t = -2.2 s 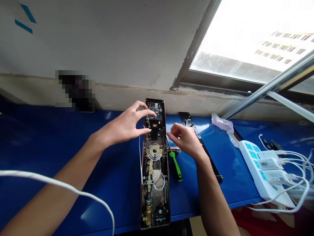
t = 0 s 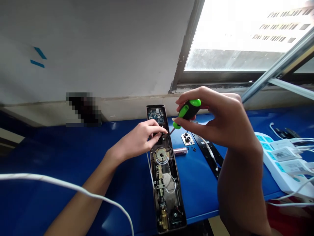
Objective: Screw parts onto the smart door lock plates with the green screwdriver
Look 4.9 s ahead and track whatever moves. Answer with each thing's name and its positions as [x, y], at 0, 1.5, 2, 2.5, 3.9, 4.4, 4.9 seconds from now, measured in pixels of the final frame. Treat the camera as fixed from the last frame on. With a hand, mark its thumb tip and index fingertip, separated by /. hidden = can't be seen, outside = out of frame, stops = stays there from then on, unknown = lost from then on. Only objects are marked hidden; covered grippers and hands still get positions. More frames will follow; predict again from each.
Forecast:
green and black screwdriver: [184, 115] [173, 118] [174, 116] [172, 115] [179, 116] [177, 119] [178, 120]
left hand: [162, 135]/[169, 133] [172, 133]/[170, 133] [171, 133]/[170, 132] [169, 130]/[167, 131] [159, 129]/[156, 129] [155, 134]/[152, 127] [154, 137]/[152, 129]

